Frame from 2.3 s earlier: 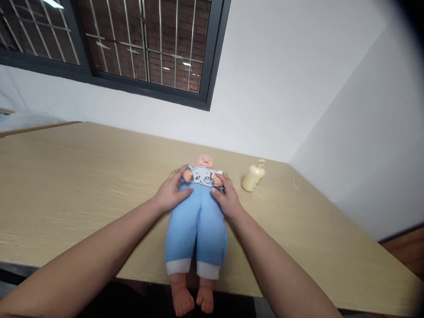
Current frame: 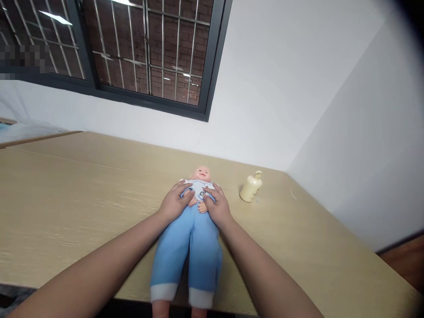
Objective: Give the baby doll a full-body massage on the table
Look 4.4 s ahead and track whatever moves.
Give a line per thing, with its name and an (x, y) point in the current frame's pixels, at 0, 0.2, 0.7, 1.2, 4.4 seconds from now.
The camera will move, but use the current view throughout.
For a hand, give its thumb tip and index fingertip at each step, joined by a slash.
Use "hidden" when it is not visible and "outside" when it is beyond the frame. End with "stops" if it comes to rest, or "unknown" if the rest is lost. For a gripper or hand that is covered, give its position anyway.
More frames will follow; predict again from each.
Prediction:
left hand: (193, 192)/(193, 185) (178, 183)/(183, 181) (162, 175)/(175, 181) (191, 189)/(191, 184) (189, 189)/(188, 183)
right hand: (205, 196)/(203, 189) (218, 190)/(213, 187) (237, 187)/(230, 185) (208, 194)/(206, 189) (209, 196)/(206, 196)

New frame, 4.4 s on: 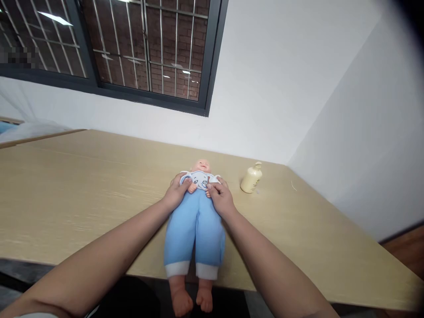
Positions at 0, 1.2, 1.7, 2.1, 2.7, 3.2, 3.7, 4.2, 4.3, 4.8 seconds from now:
baby doll in blue and white outfit: (197, 208) (197, 207) (197, 209) (198, 211) (198, 209) (198, 208) (198, 207) (211, 208) (215, 210) (212, 206)
left hand: (191, 180)/(190, 175) (168, 169)/(176, 174) (182, 173)/(189, 180) unknown
right hand: (210, 186)/(207, 186) (237, 180)/(229, 178) (220, 182)/(216, 175) (208, 189)/(208, 180) (228, 181)/(223, 176) (244, 179)/(240, 181) (229, 184)/(231, 178) (235, 183)/(237, 181) (235, 183)/(236, 182) (231, 182)/(241, 173)

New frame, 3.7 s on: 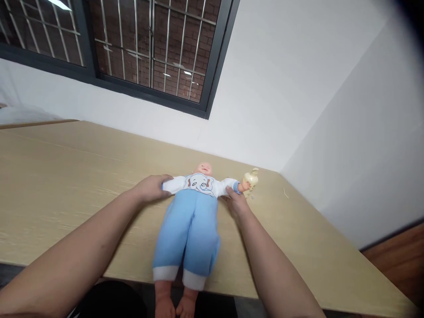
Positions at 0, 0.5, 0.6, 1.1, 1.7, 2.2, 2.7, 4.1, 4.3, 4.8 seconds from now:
baby doll in blue and white outfit: (195, 209) (207, 210) (212, 213) (210, 209) (207, 209) (207, 210) (205, 208) stops
left hand: (170, 193)/(173, 181) (189, 229)/(208, 200) (199, 245)/(224, 229) (202, 203)/(207, 194) (200, 214)/(209, 200) (194, 223)/(210, 211) (201, 201)/(206, 197) (198, 208)/(202, 198) (197, 209)/(202, 197) (193, 213)/(203, 197)
right hand: (227, 187)/(229, 181) (232, 186)/(234, 185) (232, 186)/(233, 185) (229, 185)/(239, 177) (220, 190)/(224, 179) (240, 187)/(239, 186) (211, 197)/(215, 178) (208, 199)/(212, 179) (208, 197)/(214, 178) (239, 185)/(234, 185)

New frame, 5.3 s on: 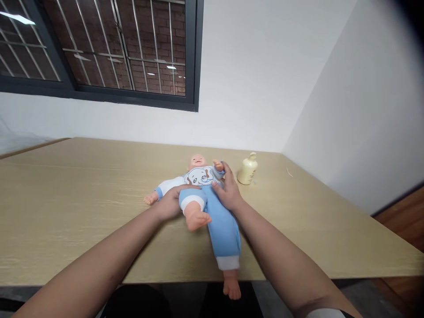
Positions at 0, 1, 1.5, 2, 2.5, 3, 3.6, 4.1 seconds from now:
left hand: (197, 198)/(202, 190) (192, 214)/(204, 196) (196, 201)/(202, 190) (196, 205)/(201, 185) (197, 204)/(201, 184) (197, 204)/(201, 194) (193, 211)/(202, 193) (193, 209)/(201, 193)
right hand: (211, 185)/(219, 164) (236, 174)/(238, 173) unknown

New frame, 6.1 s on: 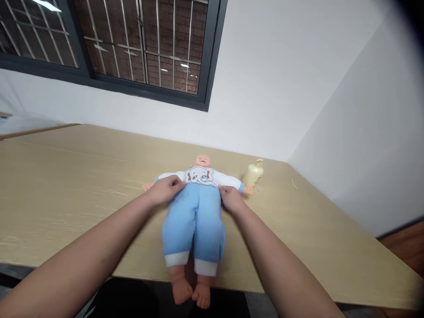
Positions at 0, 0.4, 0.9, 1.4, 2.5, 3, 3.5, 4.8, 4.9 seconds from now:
left hand: (187, 182)/(181, 189) (190, 183)/(178, 191) (189, 185)/(178, 187) (192, 188)/(186, 182) (191, 186)/(180, 182) (195, 189)/(193, 178) (191, 187)/(184, 179) stops

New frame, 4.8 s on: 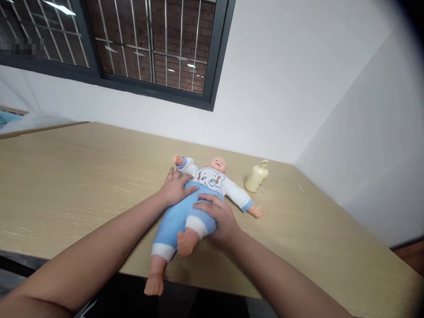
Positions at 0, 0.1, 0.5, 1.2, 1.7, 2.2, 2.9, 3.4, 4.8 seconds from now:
left hand: (197, 188)/(192, 178) (196, 187)/(189, 180) (196, 188)/(187, 181) (200, 190)/(205, 180) (196, 188)/(187, 175) (201, 190)/(205, 180) (197, 189)/(194, 173) (196, 190)/(197, 175) (198, 189)/(201, 178)
right hand: (199, 225)/(194, 207) (198, 240)/(185, 224) (198, 239)/(185, 222) (211, 201)/(208, 190) (206, 250)/(179, 239) (214, 203)/(212, 191) (200, 246)/(182, 239) (209, 210)/(204, 197) (213, 201)/(210, 189)

